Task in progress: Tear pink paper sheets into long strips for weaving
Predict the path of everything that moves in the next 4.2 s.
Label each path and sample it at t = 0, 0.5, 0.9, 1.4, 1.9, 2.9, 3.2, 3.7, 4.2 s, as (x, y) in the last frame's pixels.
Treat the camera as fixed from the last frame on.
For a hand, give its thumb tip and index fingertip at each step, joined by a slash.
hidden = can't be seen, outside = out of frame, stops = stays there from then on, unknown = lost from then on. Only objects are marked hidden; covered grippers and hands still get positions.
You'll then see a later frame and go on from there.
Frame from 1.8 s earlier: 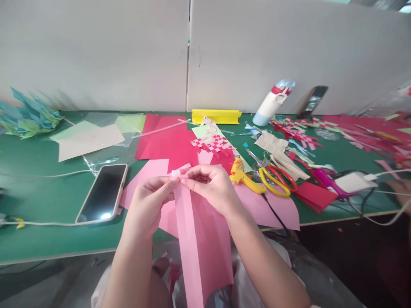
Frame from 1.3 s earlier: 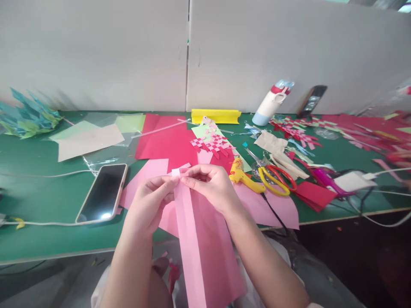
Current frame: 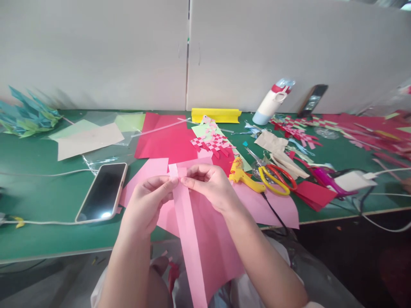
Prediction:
partly torn pink paper sheet: (205, 235) (206, 233) (207, 232) (207, 230) (207, 230) (206, 227) (206, 227) stops

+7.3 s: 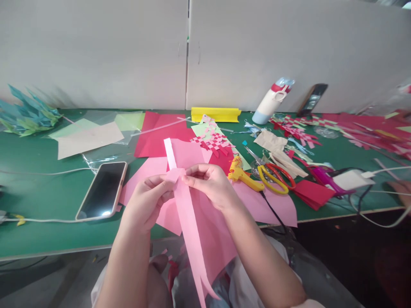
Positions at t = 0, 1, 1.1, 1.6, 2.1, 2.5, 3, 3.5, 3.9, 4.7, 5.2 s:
partly torn pink paper sheet: (202, 215) (201, 214) (201, 214) (200, 213) (200, 212) (199, 208) (195, 203) (196, 202) (197, 203) (197, 200) (195, 199)

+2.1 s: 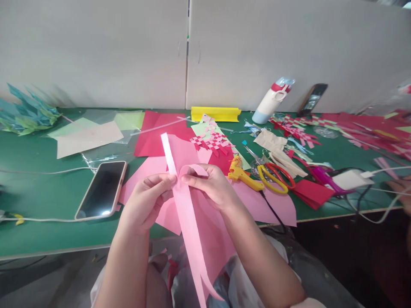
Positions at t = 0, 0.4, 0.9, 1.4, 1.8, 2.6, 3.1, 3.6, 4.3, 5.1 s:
partly torn pink paper sheet: (200, 211) (198, 208) (195, 202) (196, 201) (196, 203) (196, 200) (195, 198) (194, 196) (193, 189) (190, 181)
left hand: (177, 177)/(179, 182) (180, 180)/(179, 183) (177, 176)/(179, 179) (180, 181)/(180, 183) (180, 178)/(181, 181) (181, 181)/(179, 185) (180, 178)/(180, 183) (180, 180)/(180, 183) (184, 183)/(181, 183) (178, 177)/(176, 183)
right hand: (183, 178)/(184, 177) (183, 180)/(183, 175) (183, 177)/(184, 175) (184, 178)/(185, 174) (184, 177)/(184, 174) (184, 181)/(184, 178) (184, 182)/(184, 177) (186, 178)/(183, 179) (185, 176)/(186, 176) (182, 189)/(179, 188)

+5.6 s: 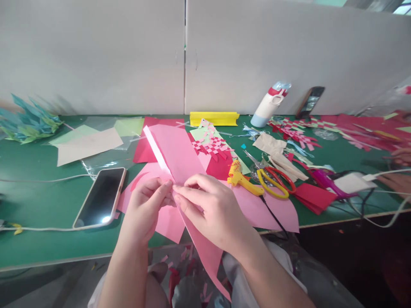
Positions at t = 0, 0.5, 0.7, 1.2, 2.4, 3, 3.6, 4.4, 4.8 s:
partly torn pink paper sheet: (188, 190) (187, 183) (189, 180) (185, 182) (195, 198) (195, 207) (194, 201) (193, 199) (191, 198)
left hand: (174, 182)/(173, 192) (172, 181)/(173, 190) (178, 183)/(177, 191) (174, 179)/(172, 186) (185, 191)/(181, 189) (181, 186)/(178, 196) (182, 187)/(179, 193) stops
right hand: (182, 196)/(172, 190) (178, 197)/(180, 199) (178, 196)/(181, 199) (173, 202)/(177, 204) (188, 185)/(186, 186) (185, 187)/(183, 186) stops

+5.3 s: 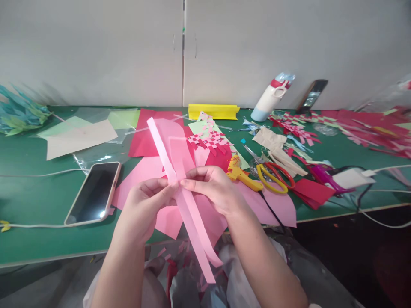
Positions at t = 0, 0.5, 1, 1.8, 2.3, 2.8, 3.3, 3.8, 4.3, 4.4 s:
partly torn pink paper sheet: (189, 192) (188, 192) (188, 190) (184, 189) (184, 186) (183, 183) (183, 178) (181, 183) (182, 181) (183, 179)

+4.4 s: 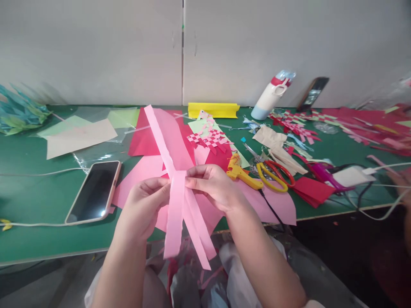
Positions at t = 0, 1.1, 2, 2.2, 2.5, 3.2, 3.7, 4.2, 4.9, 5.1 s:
partly torn pink paper sheet: (182, 178) (179, 173) (179, 173) (176, 169) (176, 169) (177, 168) (176, 167) stops

